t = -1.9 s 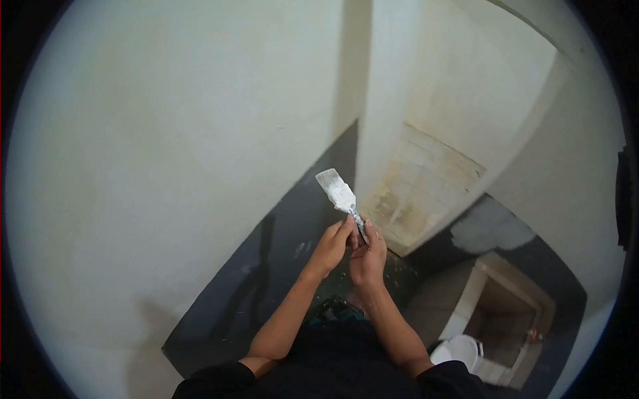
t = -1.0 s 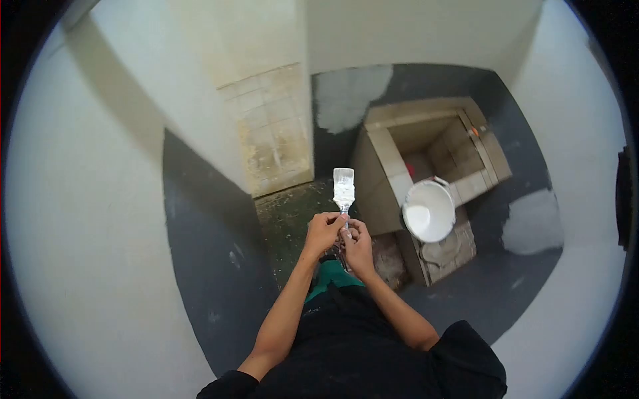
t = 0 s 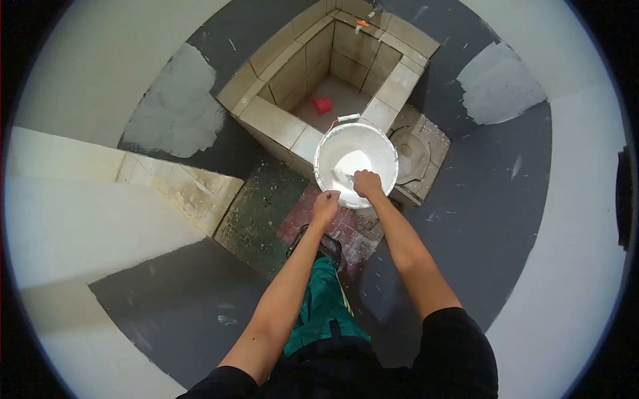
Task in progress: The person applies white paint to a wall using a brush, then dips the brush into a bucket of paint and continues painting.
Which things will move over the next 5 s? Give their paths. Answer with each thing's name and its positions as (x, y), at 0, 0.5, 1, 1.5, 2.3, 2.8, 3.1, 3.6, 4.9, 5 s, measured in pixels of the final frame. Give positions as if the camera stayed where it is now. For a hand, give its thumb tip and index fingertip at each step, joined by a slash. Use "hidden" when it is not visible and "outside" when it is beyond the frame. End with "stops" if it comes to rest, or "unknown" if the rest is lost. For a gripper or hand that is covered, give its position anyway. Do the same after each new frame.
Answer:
paint brush with blue handle: (346, 179) (356, 167) (350, 176) (365, 187) (264, 195) (119, 388) outside hidden hidden hidden
left hand: (337, 193)/(338, 195) (337, 185)/(343, 185) (334, 190)/(341, 191) (345, 205)/(350, 206) (279, 249)/(289, 240) outside/(151, 398) outside unknown
right hand: (361, 180)/(360, 179) (361, 178)/(361, 179) (361, 180)/(361, 182) (372, 199)/(366, 207) (296, 213)/(283, 247) (142, 397)/(161, 391) outside unknown

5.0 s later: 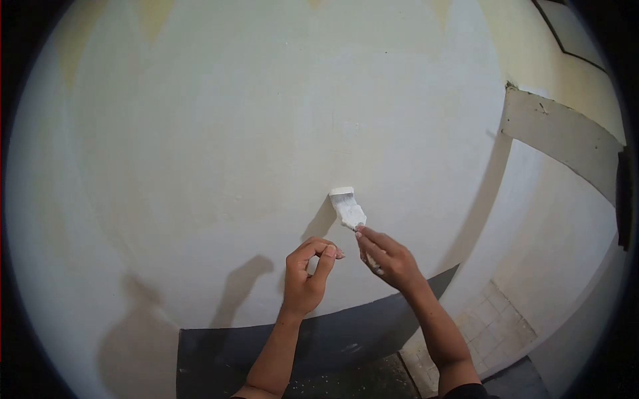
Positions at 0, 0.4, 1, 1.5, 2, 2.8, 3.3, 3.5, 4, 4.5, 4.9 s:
paint brush with blue handle: (351, 214) (353, 165) (376, 113) (360, 200) (340, 196) (358, 225) (389, 143) (338, 209) (290, 170) (295, 244) (350, 152)
left hand: (330, 249)/(337, 257) (345, 225)/(349, 234) (345, 227)/(351, 238) (347, 236)/(354, 245) (335, 228)/(343, 239) (353, 240)/(359, 251) (352, 251)/(358, 262) (327, 250)/(334, 259) (260, 255)/(273, 269) (281, 258)/(289, 269) (317, 257)/(324, 270)
right hand: (365, 247)/(360, 230) (365, 210)/(358, 188) (393, 149)/(387, 130) (376, 227)/(368, 210) (357, 237)/(348, 219) (374, 258)/(365, 242) (394, 184)/(390, 166) (352, 248)/(342, 230) (312, 198)/(303, 180) (319, 267)/(308, 251) (361, 192)/(356, 173)

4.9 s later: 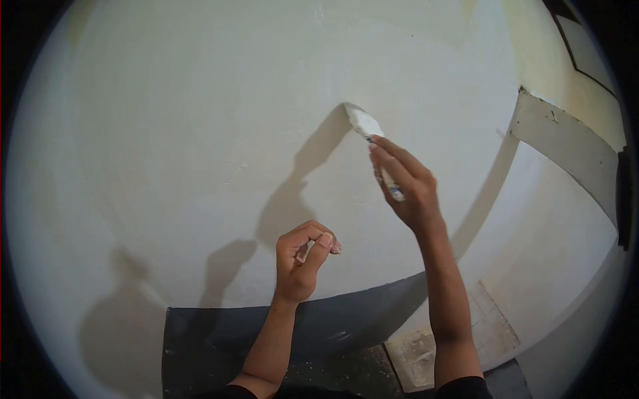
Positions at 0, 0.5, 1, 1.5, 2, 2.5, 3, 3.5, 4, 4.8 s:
paint brush with blue handle: (367, 128) (356, 209) (378, 204) (413, 147) (402, 174) (401, 102) (371, 128) (394, 148) (415, 186) (428, 293)
left hand: (325, 238)/(330, 252) (335, 244)/(341, 258) (367, 244)/(371, 257) (397, 216)/(398, 233) (386, 174)/(390, 193) (385, 148)/(389, 169) (375, 150)/(382, 169) (399, 189)/(402, 207) (406, 219)/(407, 235) (393, 295)/(393, 304)
right hand: (375, 171)/(372, 150) (371, 232)/(370, 221) (385, 235)/(383, 222) (420, 180)/(419, 161) (418, 194)/(416, 181) (410, 138)/(408, 120) (386, 160)/(379, 139) (406, 178)/(405, 159) (428, 211)/(428, 198) (432, 316)/(427, 307)

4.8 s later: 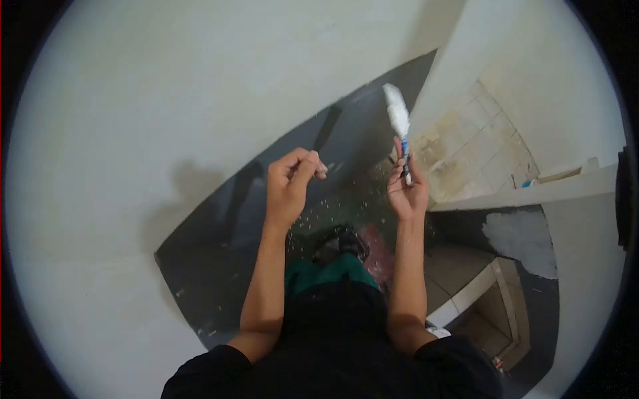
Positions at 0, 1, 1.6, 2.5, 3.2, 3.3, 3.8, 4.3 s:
paint brush with blue handle: (399, 122) (388, 211) (395, 283) (396, 312) (401, 323) (404, 326) (412, 294) (431, 285)
left hand: (313, 160)/(321, 175) (305, 228)/(311, 232) (278, 293)/(285, 294) (281, 324)/(288, 323) (311, 323)/(316, 323) (315, 323)/(320, 323) (308, 303)/(313, 304) (351, 280)/(354, 282)
right hand: (415, 163)/(404, 145) (377, 231)/(376, 215) (382, 288)/(387, 275) (383, 317)/(389, 305) (389, 331)/(393, 320) (391, 333)/(396, 322) (399, 304)/(405, 292) (415, 295)/(421, 283)

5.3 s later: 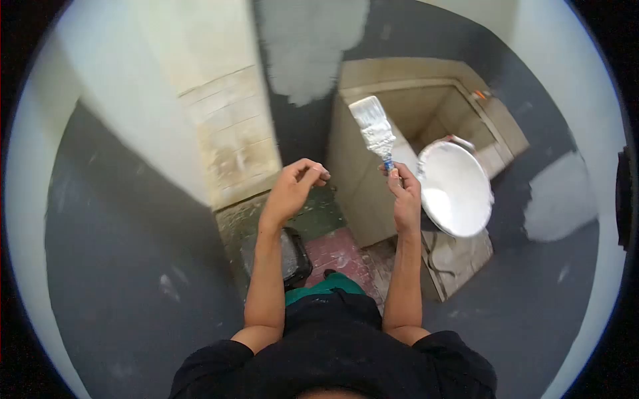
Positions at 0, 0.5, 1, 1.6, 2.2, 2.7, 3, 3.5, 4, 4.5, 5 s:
paint brush with blue handle: (378, 138) (505, 193) (465, 124) (424, 77) (421, 73) (411, 88) (408, 81) (284, 91) (152, 100) (93, 61) (192, 135)
bucket of white paint: (454, 189) (451, 191) (420, 139) (382, 96) (369, 88) stops
left hand: (319, 168)/(324, 175) (409, 149)/(416, 158) (371, 103)/(391, 114) (331, 68)/(350, 76) (325, 64)/(334, 70) (359, 82)/(357, 81) (358, 90)/(361, 90) (265, 117)/(270, 116) (124, 134)/(133, 132) (49, 86)/(58, 82) (142, 138)/(152, 140)
right hand: (391, 171)/(384, 168) (495, 211)/(492, 210) (463, 144)/(461, 144) (424, 92)/(421, 94) (418, 88)/(416, 87) (416, 108)/(410, 107) (411, 105)/(402, 103) (301, 112)/(291, 114) (163, 107)/(160, 118) (89, 75)/(88, 89) (189, 155)/(195, 159)

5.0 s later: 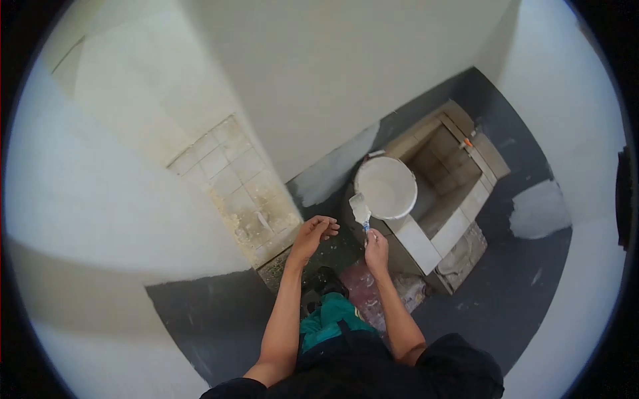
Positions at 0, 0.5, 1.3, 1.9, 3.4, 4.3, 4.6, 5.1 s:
paint brush with blue handle: (361, 213) (401, 188) (408, 184) (449, 149) hidden hidden hidden hidden
left hand: (326, 220)/(334, 221) (408, 175)/(410, 181) (414, 159)/(416, 165) (443, 142)/(445, 147) unknown
right hand: (370, 230)/(366, 232) (408, 189)/(408, 190) (414, 181)/(414, 186) (454, 159)/(448, 165) unknown

